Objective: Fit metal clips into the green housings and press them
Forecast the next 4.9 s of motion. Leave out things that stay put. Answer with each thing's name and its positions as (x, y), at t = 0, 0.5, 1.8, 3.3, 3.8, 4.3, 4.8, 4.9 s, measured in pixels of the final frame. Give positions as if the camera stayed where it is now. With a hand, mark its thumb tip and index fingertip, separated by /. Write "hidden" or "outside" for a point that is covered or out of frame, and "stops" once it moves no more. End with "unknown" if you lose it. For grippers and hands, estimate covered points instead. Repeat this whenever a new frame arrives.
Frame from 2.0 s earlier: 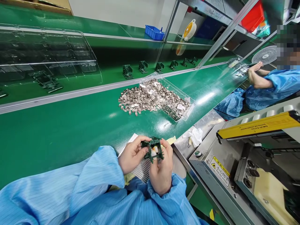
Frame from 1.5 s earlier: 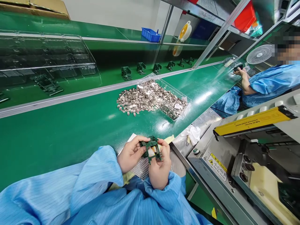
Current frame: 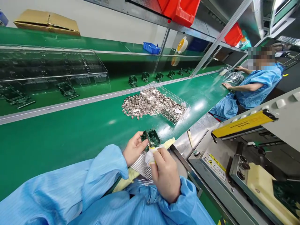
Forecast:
green plastic housing: (151, 139) (150, 140) (139, 127) (123, 81) stops
green plastic housing: (68, 91) (68, 91) (68, 91) hidden (133, 120) (143, 133) stops
white wiping cloth: (150, 157) (148, 151) (193, 136) stops
left hand: (150, 140)/(150, 135) (154, 143)/(148, 138) (139, 127)/(139, 124) unknown
right hand: (156, 161)/(150, 160) (153, 159)/(147, 159) (194, 138)/(198, 130) (157, 114)/(157, 114) (157, 123)/(154, 121) (159, 131)/(157, 126) (163, 128)/(162, 129) (164, 128)/(165, 129)

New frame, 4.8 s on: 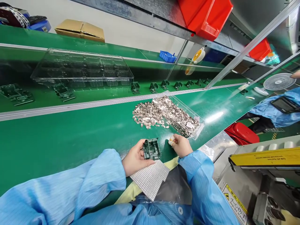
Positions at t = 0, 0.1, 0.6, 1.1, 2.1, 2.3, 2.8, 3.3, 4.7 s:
green plastic housing: (151, 149) (152, 149) (156, 150) (161, 156) (157, 156) (157, 159) (169, 177) (175, 167) (162, 162)
small metal clip: (168, 141) (170, 141) (160, 159) (157, 159) (154, 161) (153, 163) hidden hidden hidden
left hand: (156, 163)/(152, 145) (156, 163)/(152, 145) (154, 161)/(152, 144) (153, 161)/(154, 150) (151, 161)/(151, 151) (151, 163)/(151, 153) (161, 174)/(155, 159) (166, 165)/(159, 153) (158, 165)/(160, 155)
right hand: (172, 142)/(171, 143) (174, 142)/(174, 143) (162, 162)/(159, 160) (158, 163)/(155, 160) (154, 162)/(158, 159) (154, 163)/(159, 164) (175, 186)/(173, 181) (163, 180)/(159, 185) (166, 171)/(164, 170)

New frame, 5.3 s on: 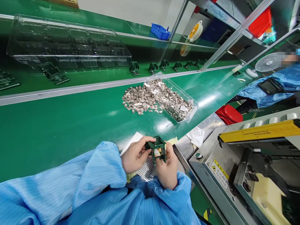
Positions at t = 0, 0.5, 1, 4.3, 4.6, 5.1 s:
green plastic housing: (156, 149) (170, 174) outside hidden hidden hidden
green plastic housing: (54, 73) hidden hidden (79, 73) (139, 133) (148, 143)
small metal clip: hidden hidden hidden (158, 132) (149, 140) (146, 147)
left hand: (152, 151)/(155, 142) (166, 173)/(170, 158) outside (98, 88)/(85, 78) (139, 144)/(137, 127) (143, 148)/(147, 136)
right hand: (155, 151)/(156, 147) (173, 201)/(188, 166) outside (159, 138)/(163, 131) (151, 141)/(156, 136) (149, 149)/(154, 144)

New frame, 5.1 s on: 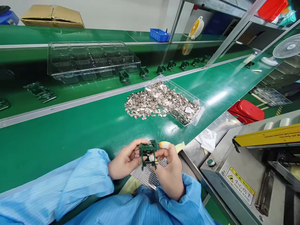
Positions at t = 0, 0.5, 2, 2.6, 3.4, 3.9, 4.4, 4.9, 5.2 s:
green plastic housing: (149, 154) (149, 155) (146, 155) (156, 168) (161, 149) (161, 149) (162, 150) (163, 152) (164, 154)
small metal clip: (150, 156) (150, 156) (147, 157) (157, 172) hidden hidden hidden hidden hidden
left hand: (146, 158)/(149, 144) (145, 157)/(148, 145) (144, 158)/(147, 148) (155, 172)/(157, 159) (163, 153)/(162, 142) (162, 154)/(162, 141) (161, 152)/(161, 142) (160, 154)/(162, 144) (159, 156)/(163, 146)
right hand: (153, 158)/(158, 153) (151, 159)/(158, 150) (149, 157)/(156, 151) (159, 171)/(166, 163) (163, 168)/(159, 173) (165, 176)/(161, 171) (180, 172)/(175, 169) (174, 162)/(173, 161) (168, 161)/(165, 155)

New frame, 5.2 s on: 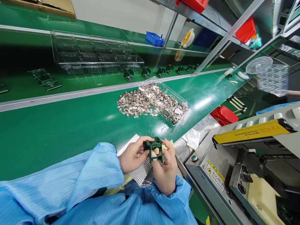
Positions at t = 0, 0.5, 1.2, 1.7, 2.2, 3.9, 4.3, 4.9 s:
green plastic housing: hidden hidden (290, 215) (290, 215) (290, 215) (196, 165) (99, 81) (115, 77)
green plastic housing: (154, 149) (156, 153) (162, 162) (178, 181) outside hidden hidden hidden
left hand: (149, 152)/(153, 142) (150, 154)/(154, 144) (164, 163)/(158, 150) (179, 178)/(171, 162) (244, 204)/(238, 182) (193, 178)/(202, 158) (108, 80)/(99, 72) (80, 85)/(83, 88)
right hand: (157, 156)/(155, 150) (155, 154)/(156, 149) (158, 174)/(168, 154) (168, 187)/(184, 164) outside unknown

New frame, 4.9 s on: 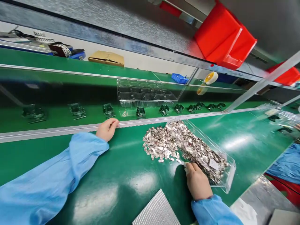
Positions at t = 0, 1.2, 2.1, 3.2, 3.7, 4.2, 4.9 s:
green plastic housing: (109, 111) outside outside outside outside outside outside
left hand: (116, 121)/(118, 122) outside/(165, 210) outside outside outside/(179, 206) outside/(174, 200) outside/(174, 208)
right hand: (191, 172)/(184, 167) outside outside outside outside outside outside

